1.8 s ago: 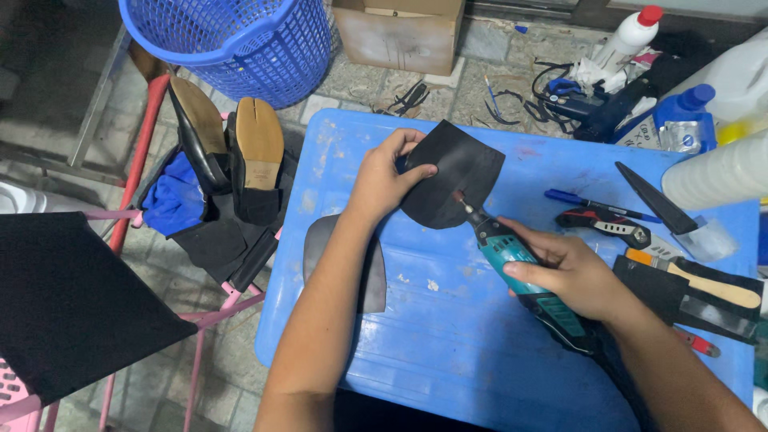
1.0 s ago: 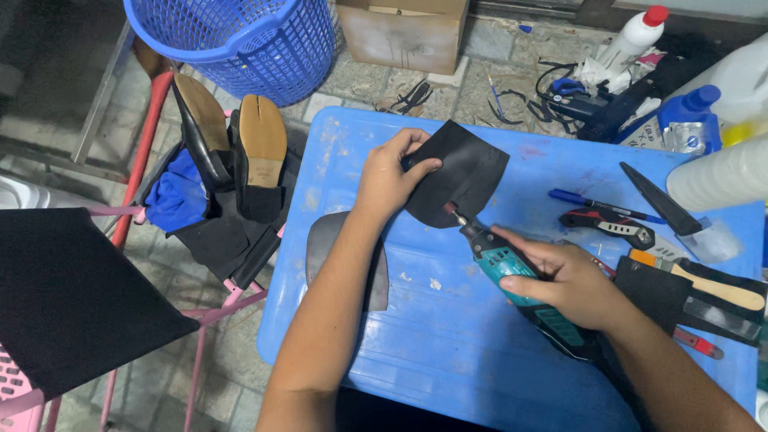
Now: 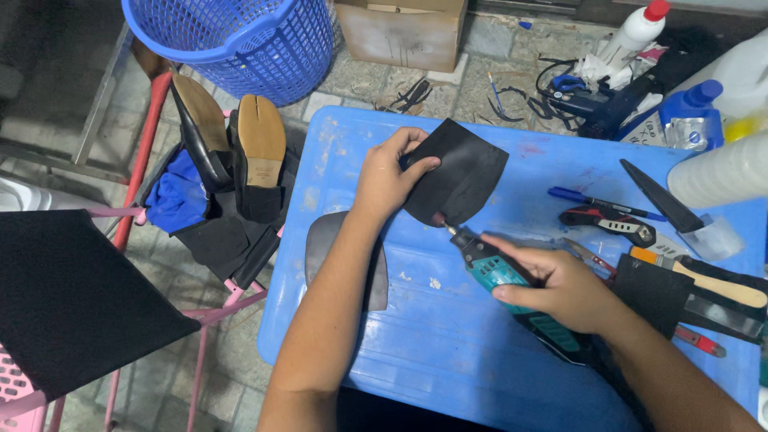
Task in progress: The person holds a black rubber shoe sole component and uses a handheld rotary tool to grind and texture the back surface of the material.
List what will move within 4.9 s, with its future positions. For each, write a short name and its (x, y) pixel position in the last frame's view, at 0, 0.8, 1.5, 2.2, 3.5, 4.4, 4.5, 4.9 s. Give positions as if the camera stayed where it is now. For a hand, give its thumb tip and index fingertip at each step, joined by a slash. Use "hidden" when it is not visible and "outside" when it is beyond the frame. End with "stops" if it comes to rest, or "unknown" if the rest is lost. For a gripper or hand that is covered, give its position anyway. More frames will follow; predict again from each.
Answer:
black rubber sole piece: (456, 172) (457, 173) (437, 199) stops
teal and black rotary tool: (514, 292) (528, 288) (542, 262) (542, 260) (527, 276) (523, 277) (526, 277) (535, 268)
left hand: (438, 161)/(426, 140) (427, 155)/(421, 141) (426, 171)/(415, 153) (426, 173)/(414, 156) stops
right hand: (500, 298)/(484, 243) (513, 293)/(493, 236) (529, 261)/(525, 212) (526, 256)/(521, 212) (508, 276)/(497, 227) (505, 278)/(492, 230) (509, 276)/(494, 229) (518, 262)/(508, 218)

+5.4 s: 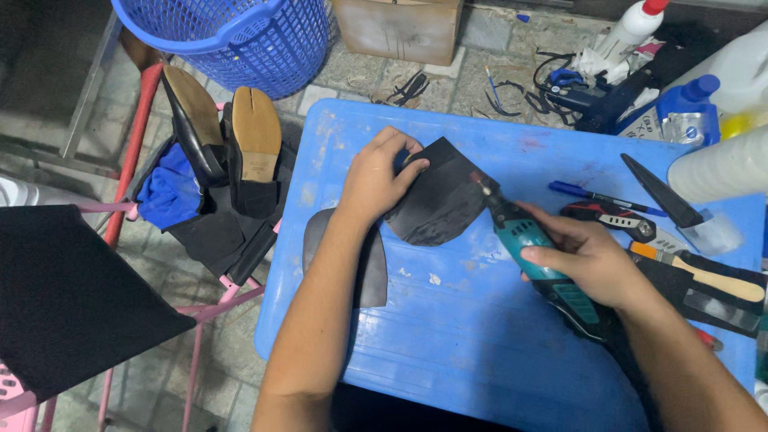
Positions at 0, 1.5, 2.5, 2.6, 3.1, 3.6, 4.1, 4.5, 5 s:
black rubber sole piece: (440, 193) (445, 189) (445, 188) (445, 188) (450, 157) stops
teal and black rotary tool: (540, 258) (530, 265) (505, 287) (505, 288) (546, 262) (531, 260) (528, 252) (514, 270) (514, 265)
left hand: (424, 164)/(413, 151) (425, 159)/(414, 147) (425, 158)/(415, 147) (426, 157)/(413, 147) (426, 164)/(417, 118) (430, 161)/(427, 145) stops
right hand: (526, 254)/(514, 208) (515, 260)/(501, 215) (489, 288)/(470, 239) (491, 292)/(471, 241) (548, 263)/(518, 211) (515, 257)/(506, 209) (508, 251)/(500, 202) (495, 270)/(478, 224) (497, 264)/(480, 222)

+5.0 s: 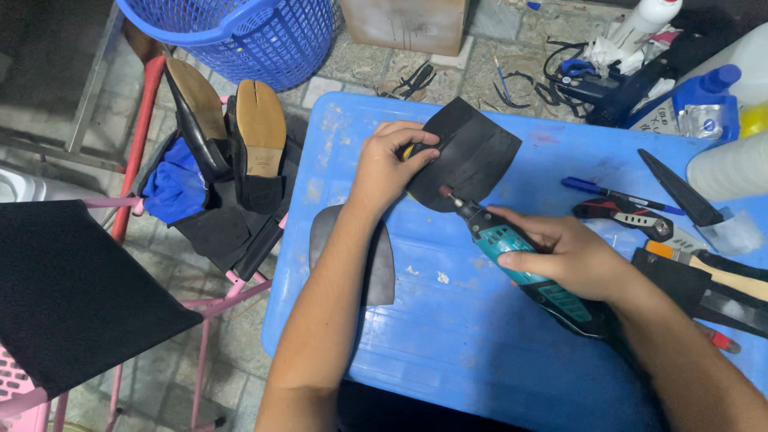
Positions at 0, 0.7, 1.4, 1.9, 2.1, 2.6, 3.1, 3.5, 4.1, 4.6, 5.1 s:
black rubber sole piece: (462, 155) (462, 155) (463, 155) (463, 157) (464, 157) (463, 156) (461, 157) (435, 182) (427, 194) stops
teal and black rotary tool: (522, 264) (531, 255) (507, 276) (508, 275) (502, 281) (507, 278) (536, 255) (562, 240) (537, 246) stops
left hand: (436, 157)/(433, 138) (435, 156)/(433, 139) (435, 156)/(433, 138) (435, 156)/(433, 139) (436, 154)/(433, 139) (436, 155)/(433, 138) (434, 156)/(431, 139) (405, 168)/(408, 118) (408, 175)/(407, 150) stops
right hand: (505, 263)/(487, 220) (509, 250)/(493, 206) (486, 277)/(467, 226) (488, 277)/(471, 226) (485, 286)/(467, 232) (489, 283)/(472, 228) (518, 257)/(509, 200) (551, 238)/(539, 181) (521, 244)/(511, 193) stops

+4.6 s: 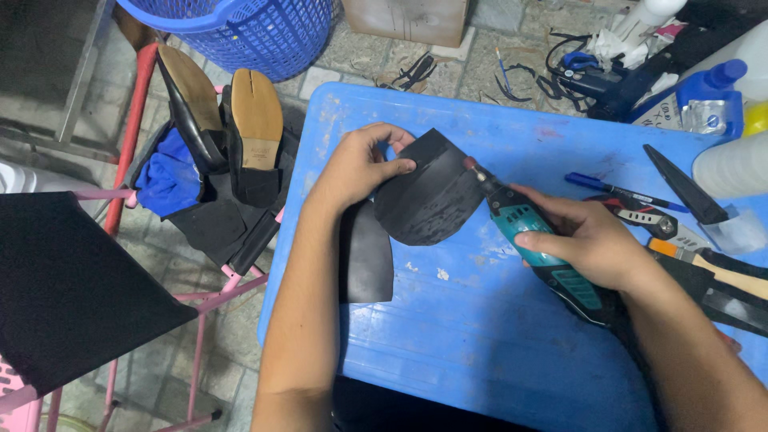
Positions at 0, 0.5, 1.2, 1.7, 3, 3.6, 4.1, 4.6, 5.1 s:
black rubber sole piece: (430, 188) (430, 188) (431, 187) (430, 187) (447, 179) (455, 179) stops
teal and black rotary tool: (538, 245) (540, 246) (536, 249) (542, 249) (560, 239) (537, 252) (542, 250) (542, 251) (549, 241)
left hand: (412, 170)/(411, 147) (413, 169)/(411, 147) (412, 170)/(412, 144) (412, 170)/(412, 146) (434, 139)/(419, 137) stops
right hand: (520, 240)/(511, 191) (524, 244)/(515, 190) (519, 248)/(507, 198) (525, 247)/(514, 198) (547, 238)/(534, 181) (521, 250)/(507, 204) (525, 246)/(513, 198) (525, 245)/(510, 197) (533, 236)/(522, 187)

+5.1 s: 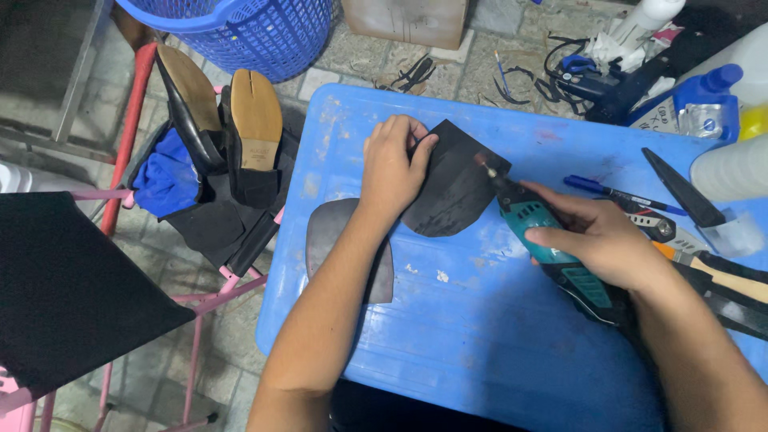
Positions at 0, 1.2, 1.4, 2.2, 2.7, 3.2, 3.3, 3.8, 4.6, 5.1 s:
black rubber sole piece: (455, 179) (456, 177) (456, 176) (458, 173) (459, 172) (459, 172) (459, 171) (452, 171) (440, 199) (441, 199)
teal and black rotary tool: (547, 242) (514, 276) (524, 268) (524, 271) (510, 285) (519, 279) (519, 280) (564, 241) (553, 246) (537, 257)
left hand: (435, 140)/(419, 139) (434, 139)/(420, 138) (434, 138)/(420, 137) (432, 135)/(418, 136) (431, 134)/(419, 135) (431, 134)/(419, 136) (432, 133)/(420, 136) (430, 138)/(425, 127) (428, 165)/(427, 146) (433, 157)/(424, 145)
right hand: (532, 237)/(521, 189) (497, 279)/(474, 232) (503, 267)/(491, 223) (505, 277)/(487, 226) (496, 295)/(469, 235) (499, 288)/(480, 230) (500, 290)/(478, 232) (552, 242)/(538, 183) (536, 245)/(526, 193) (521, 256)/(505, 208)

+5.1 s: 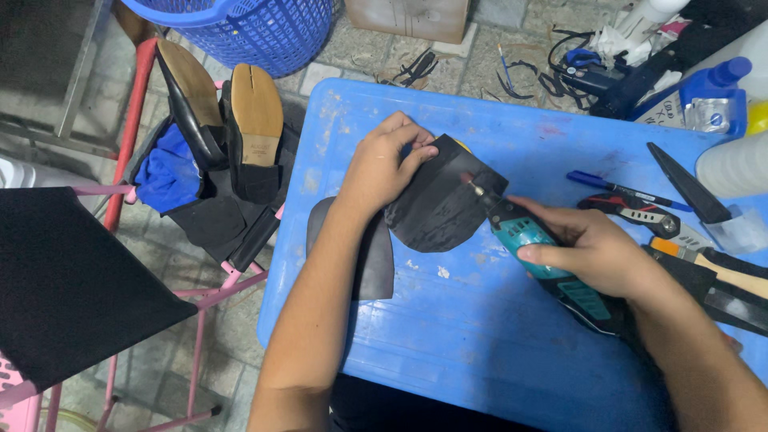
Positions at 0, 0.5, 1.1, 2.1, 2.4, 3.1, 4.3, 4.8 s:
teal and black rotary tool: (540, 254) (551, 245) (542, 251) (549, 242) (532, 257) (543, 246) (527, 264) (513, 281)
right hand: (523, 253)/(507, 205) (534, 242)/(523, 191) (526, 250)/(514, 201) (531, 239)/(520, 188) (513, 254)/(500, 207) (526, 243)/(513, 194) (511, 266)/(495, 217) (495, 289)/(471, 233)

